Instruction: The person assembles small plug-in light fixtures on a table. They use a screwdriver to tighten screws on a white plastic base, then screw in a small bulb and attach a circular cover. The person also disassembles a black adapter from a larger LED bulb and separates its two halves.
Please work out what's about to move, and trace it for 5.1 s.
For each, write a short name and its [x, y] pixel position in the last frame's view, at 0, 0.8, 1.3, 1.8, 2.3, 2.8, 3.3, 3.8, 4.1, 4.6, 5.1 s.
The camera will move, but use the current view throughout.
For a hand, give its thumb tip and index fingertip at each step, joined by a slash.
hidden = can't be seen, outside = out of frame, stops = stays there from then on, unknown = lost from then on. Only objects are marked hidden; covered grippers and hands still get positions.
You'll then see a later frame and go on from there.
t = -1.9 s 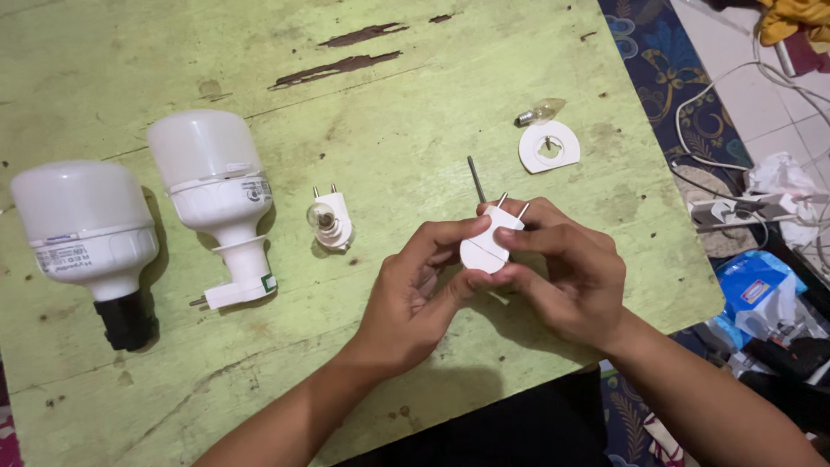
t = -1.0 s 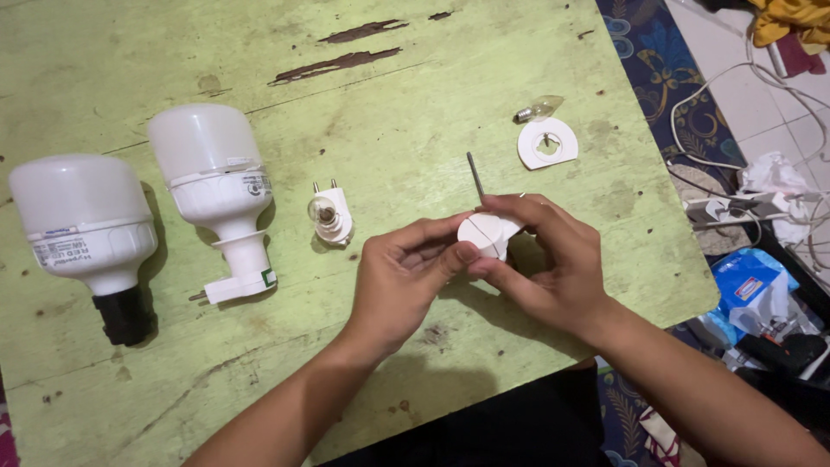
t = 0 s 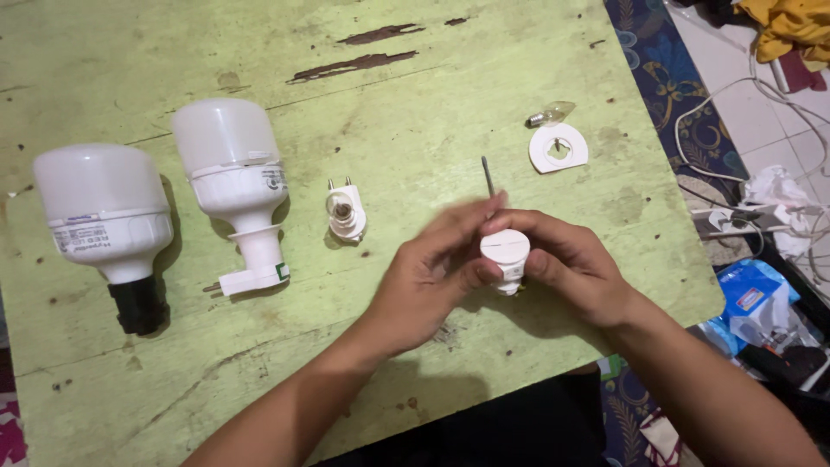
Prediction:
white plug-in lamp socket base: [506, 253] [501, 239] [477, 233] [495, 222] [497, 227] [491, 230] [466, 208] [471, 213] [471, 216] [464, 212] [469, 204]
yellow-handled screwdriver: [489, 179] [489, 179] [489, 179] [489, 179] [489, 179] [489, 179] [489, 179] [489, 179] [489, 179] [489, 179] [515, 218]
small metal screw: [558, 145] [558, 145] [558, 145] [558, 145] [558, 145] [558, 145] hidden hidden hidden hidden [477, 205]
left hand: [498, 267]/[503, 197] [490, 242]/[498, 208] [466, 220]/[480, 197] [489, 254]/[491, 190] [469, 225]/[493, 204] [469, 257]/[488, 200] [460, 231]/[456, 170] [458, 234]/[457, 175] [461, 241]/[462, 181] [460, 233]/[456, 176] [461, 228]/[448, 181]
right hand: [529, 259]/[487, 229] [526, 205]/[491, 195] [494, 242]/[498, 208] [516, 229]/[514, 194] [521, 220]/[508, 208] [507, 221]/[500, 204] [578, 142]/[574, 128] [562, 141]/[568, 132] [505, 220]/[509, 204] [494, 227]/[489, 205] [513, 259]/[533, 219]

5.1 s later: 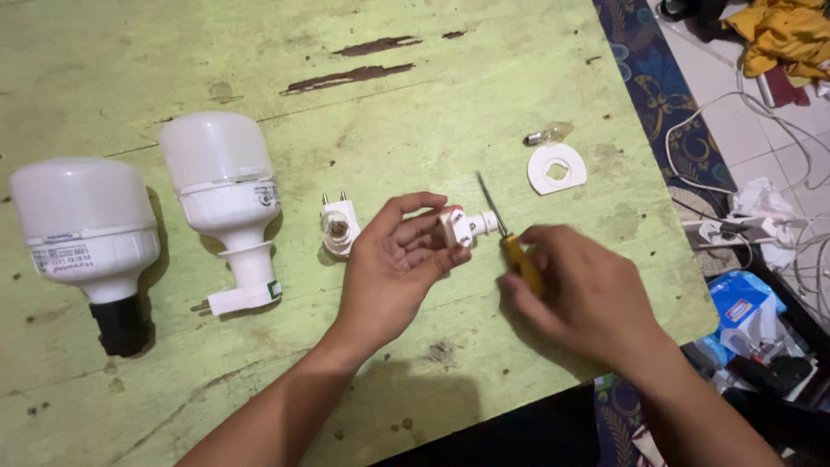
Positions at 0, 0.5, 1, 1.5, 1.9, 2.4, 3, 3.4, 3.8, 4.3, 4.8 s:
yellow-handled screwdriver: [511, 243] [599, 133] [571, 158] [526, 220] [523, 229] [552, 178] [553, 198] [551, 196] [545, 205] [545, 231] [610, 273]
left hand: [457, 251]/[443, 203] [455, 251]/[438, 212] [456, 256]/[458, 203] [458, 251]/[452, 194] [468, 269]/[456, 201] [462, 254]/[453, 202] [459, 257]/[461, 205] [454, 257]/[463, 206] [461, 258]/[464, 204] [464, 259]/[461, 205] [464, 253]/[463, 196]
right hand: [509, 282]/[529, 242] [628, 125]/[637, 48] [564, 178]/[639, 98] [493, 248]/[496, 217] [492, 247]/[490, 225] [539, 189]/[505, 146] [544, 196]/[602, 121] [542, 195]/[597, 123] [525, 206]/[583, 126] [504, 218]/[556, 171] [525, 183]/[566, 125]

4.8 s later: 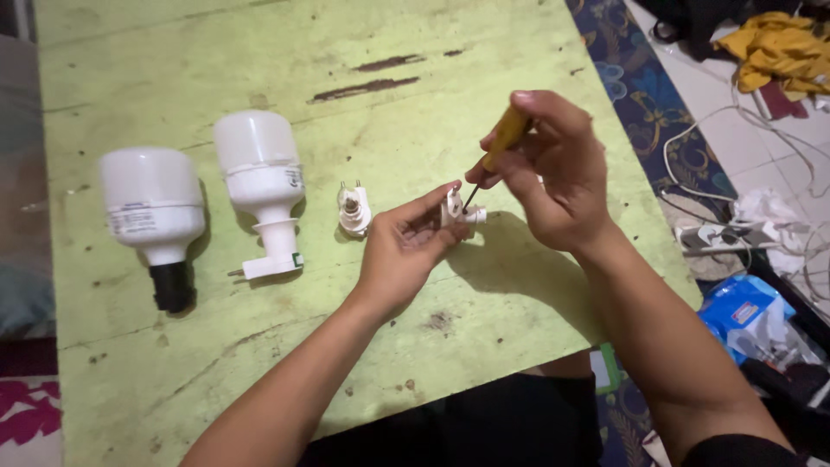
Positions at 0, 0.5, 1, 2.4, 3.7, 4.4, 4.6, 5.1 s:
yellow-handled screwdriver: [497, 149] [503, 160] [512, 166] [494, 165] [494, 161] [493, 165] [493, 170] [499, 166]
left hand: [456, 228]/[456, 180] [467, 242]/[463, 199] [466, 245]/[460, 195] [459, 244]/[460, 196] [453, 239]/[455, 194] stops
right hand: [500, 157]/[522, 101] [521, 146]/[537, 101] [522, 146]/[530, 91] [498, 153]/[516, 98] [490, 165]/[518, 113] [509, 151]/[535, 102] [501, 155]/[532, 113] [490, 173]/[505, 126]

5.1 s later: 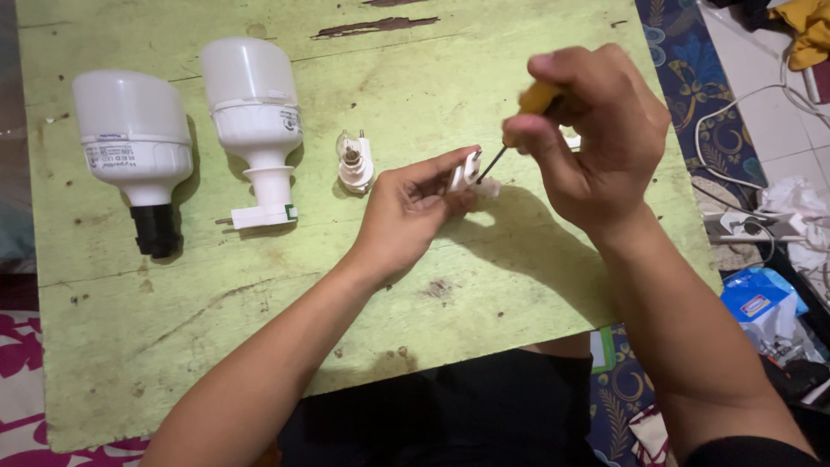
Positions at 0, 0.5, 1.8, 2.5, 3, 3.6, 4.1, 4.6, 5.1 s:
white plug-in lamp socket base: [471, 179] [472, 175] [469, 174] [469, 175] [456, 164] [467, 172] [430, 260] [366, 320] [339, 326]
yellow-handled screwdriver: [529, 110] [535, 116] [536, 111] [535, 102] [548, 158] [558, 160] [636, 275] [508, 333] [456, 363]
left hand: [471, 194]/[478, 148] [474, 192]/[476, 146] [471, 191]/[473, 145] [470, 193]/[471, 144] [451, 195]/[442, 142] [453, 201]/[459, 156] [437, 235]/[444, 230] [313, 275]/[391, 286] [301, 277]/[347, 292]
right hand: [518, 118]/[541, 63] [558, 79]/[588, 34] [513, 109]/[576, 30] [527, 106]/[596, 18] [490, 181]/[500, 132] [488, 167]/[499, 132] [598, 293]/[627, 225] [526, 338]/[536, 312] [455, 375]/[465, 347]

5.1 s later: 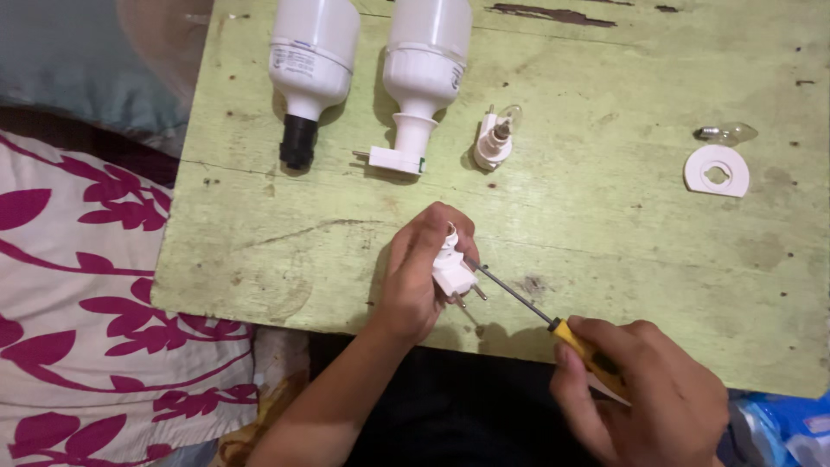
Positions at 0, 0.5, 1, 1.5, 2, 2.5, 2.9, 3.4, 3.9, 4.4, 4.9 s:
white plug-in lamp socket base: [451, 266] [447, 266] [446, 263] [453, 258] [444, 255] [444, 258] [445, 258] [455, 260] [460, 262] [466, 264] [469, 269]
yellow-handled screwdriver: [563, 332] [517, 350] [506, 344] [507, 340] [515, 341] [502, 341] [500, 343] [500, 340] [505, 339] [513, 315] [505, 317]
left hand: [433, 209]/[465, 238] [426, 211]/[455, 244] [426, 208]/[451, 242] [433, 207]/[460, 247] [421, 198]/[446, 234] [420, 203]/[448, 239] [420, 201]/[449, 238] [433, 209]/[460, 246] [441, 209]/[463, 247] [448, 215]/[469, 253] [451, 221]/[468, 258]
right hand: [556, 344]/[580, 319] [528, 344]/[544, 320] [528, 351]/[536, 320] [523, 344]/[543, 338] [531, 333]/[548, 315] [524, 328]/[540, 317] [524, 331]/[539, 320] [527, 340]/[535, 312] [534, 350]/[550, 329] [539, 311]/[554, 345] [532, 317]/[544, 344]

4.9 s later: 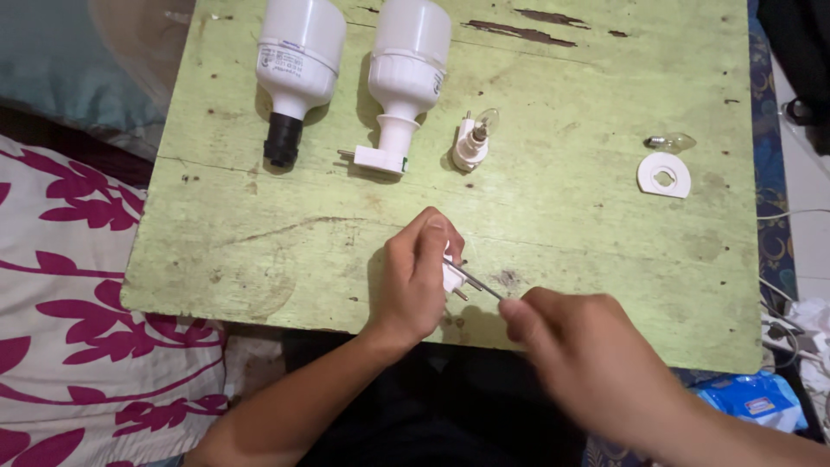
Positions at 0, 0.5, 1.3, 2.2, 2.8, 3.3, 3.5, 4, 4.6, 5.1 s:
white plug-in lamp socket base: [451, 270] [444, 268] [491, 271] [535, 258] [543, 276] [548, 288] [547, 287] [536, 266] [549, 220] [550, 200]
yellow-handled screwdriver: [498, 297] [487, 298] [602, 294] [613, 261] [593, 253] stops
left hand: [434, 225]/[450, 260] [424, 219]/[444, 253] [495, 271]/[499, 238] [531, 287]/[523, 224] [538, 285]/[522, 260] [555, 318]/[550, 282] [561, 313]/[552, 276] [544, 289]/[539, 242] [567, 226]/[563, 210] [568, 232]/[567, 181]
right hand: [511, 311]/[521, 339] [514, 326]/[512, 304] [568, 309]/[572, 273] [596, 270]/[609, 223] [539, 314]/[578, 247] [553, 318]/[577, 284] [553, 321]/[576, 278] [556, 298]/[548, 255] [660, 170]/[703, 153] [684, 182]/[691, 155]

